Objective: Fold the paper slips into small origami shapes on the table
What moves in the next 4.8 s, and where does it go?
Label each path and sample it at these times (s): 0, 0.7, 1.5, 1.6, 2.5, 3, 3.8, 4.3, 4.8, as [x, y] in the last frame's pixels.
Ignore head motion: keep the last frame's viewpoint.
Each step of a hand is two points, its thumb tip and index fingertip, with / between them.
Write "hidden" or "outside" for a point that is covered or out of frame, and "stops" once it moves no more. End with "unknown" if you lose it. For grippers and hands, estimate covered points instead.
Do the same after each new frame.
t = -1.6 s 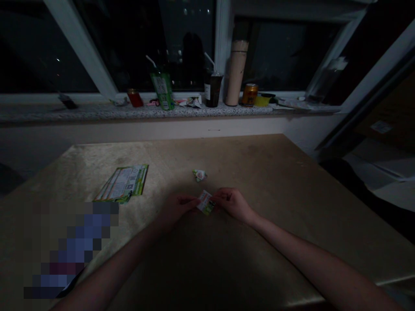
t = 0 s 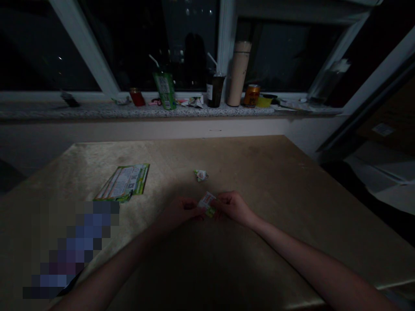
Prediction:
left hand: [204, 210]/[204, 215] [200, 201]/[202, 198] [199, 216]/[198, 211] [199, 215]/[198, 212] [201, 216]/[201, 212] [202, 209]/[200, 211] [202, 208]/[197, 211] [199, 210]/[195, 211] [197, 208]/[193, 202]
right hand: [210, 201]/[215, 212] [212, 210]/[209, 204] [213, 214]/[211, 210] [213, 213]/[212, 210] [210, 217]/[208, 213] [211, 209]/[215, 207] [212, 207]/[216, 208] [209, 204]/[214, 208] [208, 203]/[213, 207]

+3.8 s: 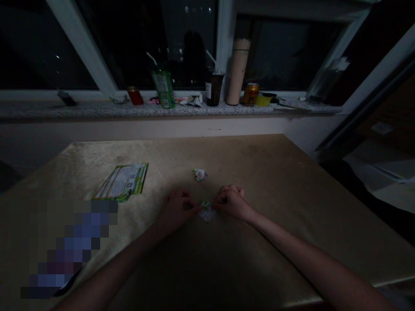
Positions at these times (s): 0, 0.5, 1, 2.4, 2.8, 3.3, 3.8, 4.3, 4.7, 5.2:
left hand: [202, 207]/[196, 210] [198, 209]/[195, 210] [197, 207]/[192, 201] [211, 257]/[207, 212] [209, 260]/[207, 212] [208, 258]/[206, 212] [207, 257]/[205, 212] [205, 255]/[202, 214] [198, 249]/[200, 214] [199, 243]/[207, 210]
right hand: [211, 206]/[215, 207] [208, 203]/[213, 207] [207, 203]/[212, 206] [215, 220]/[208, 213] [212, 218]/[208, 212] [219, 216]/[212, 213] [223, 217]/[216, 212] [221, 214]/[217, 214] [219, 214]/[214, 214] [216, 215]/[211, 212]

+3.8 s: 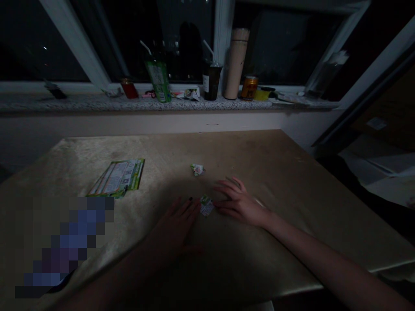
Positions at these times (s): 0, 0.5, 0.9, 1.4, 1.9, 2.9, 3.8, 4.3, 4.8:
small white and green folded paper slip: [206, 206] [205, 206] [204, 206] [206, 203] [202, 199] [203, 199] [201, 199] [199, 188] [197, 196]
left hand: [205, 251]/[203, 207] [203, 249]/[200, 209] [196, 243]/[198, 209] [197, 238]/[204, 205] [200, 229]/[203, 199] [195, 227]/[201, 197] [194, 210]/[201, 195] [195, 202]/[190, 177] [195, 193]/[194, 178]
right hand: [220, 211]/[213, 207] [219, 209]/[215, 209] [217, 208]/[212, 209] [214, 210]/[209, 207] [210, 216]/[201, 200] [216, 206]/[207, 201] [200, 207]/[205, 200] [207, 188]/[204, 194] [209, 200]/[202, 199]

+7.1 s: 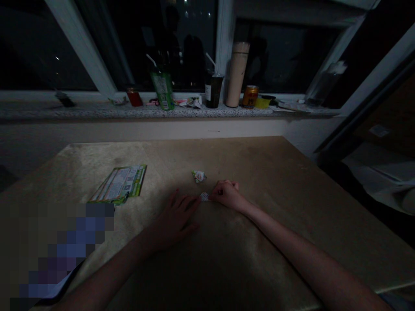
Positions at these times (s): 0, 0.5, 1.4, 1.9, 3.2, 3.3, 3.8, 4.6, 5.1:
left hand: [199, 224]/[204, 201] [200, 223]/[204, 201] [201, 222]/[205, 201] [203, 220]/[203, 200] [206, 219]/[209, 201] [206, 220]/[208, 201] [204, 220]/[208, 200] stops
right hand: [209, 198]/[212, 199] [209, 197]/[212, 199] [208, 194]/[213, 198] [208, 195]/[212, 198] [208, 194]/[211, 196] [208, 194]/[211, 197] [213, 211]/[205, 204] [213, 204]/[210, 203] [216, 203]/[212, 203]

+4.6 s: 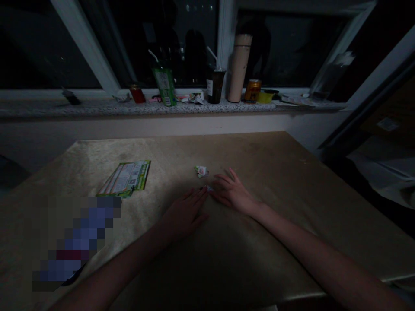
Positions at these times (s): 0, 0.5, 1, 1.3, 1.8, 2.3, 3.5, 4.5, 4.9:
small white and green folded paper slip: [209, 189] [209, 190] [207, 190] [206, 190] [208, 190] [205, 191] [203, 192] [203, 196] [201, 196]
left hand: [207, 215]/[210, 193] [207, 216]/[211, 194] [203, 216]/[205, 196] [202, 216]/[205, 196] [203, 217]/[206, 195] [201, 214]/[205, 195] [204, 201]/[204, 188] [200, 197]/[204, 190] [197, 196]/[202, 190]
right hand: [214, 198]/[212, 197] [218, 197]/[214, 197] [219, 197]/[214, 197] [220, 197]/[214, 195] [217, 198]/[215, 198] [208, 198]/[202, 192] [203, 198]/[202, 193] [210, 195]/[201, 191] [207, 194]/[200, 192]

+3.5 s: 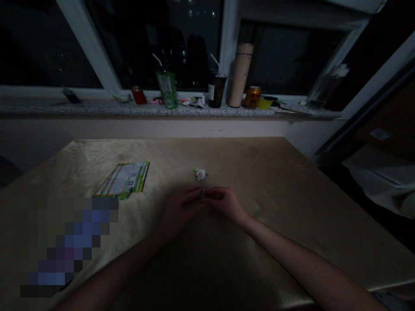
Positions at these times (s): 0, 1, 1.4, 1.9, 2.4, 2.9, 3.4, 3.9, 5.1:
small white and green folded paper slip: [202, 195] [202, 199] [201, 200] [198, 202] [199, 196] [202, 201] [205, 210] [205, 209] [205, 198]
left hand: [203, 204]/[203, 191] [199, 200]/[204, 193] [196, 199]/[201, 193] [193, 199]/[197, 198] [199, 202]/[195, 190] [202, 201]/[204, 206] [205, 209]/[202, 213] [206, 211]/[206, 208] [209, 233]/[210, 204]
right hand: [202, 202]/[201, 196] [209, 198]/[200, 194] [206, 197]/[200, 195] [204, 204]/[198, 201] [198, 205]/[204, 215] [199, 208]/[206, 220] [203, 204]/[205, 207] [201, 202]/[208, 207] [213, 209]/[204, 205]

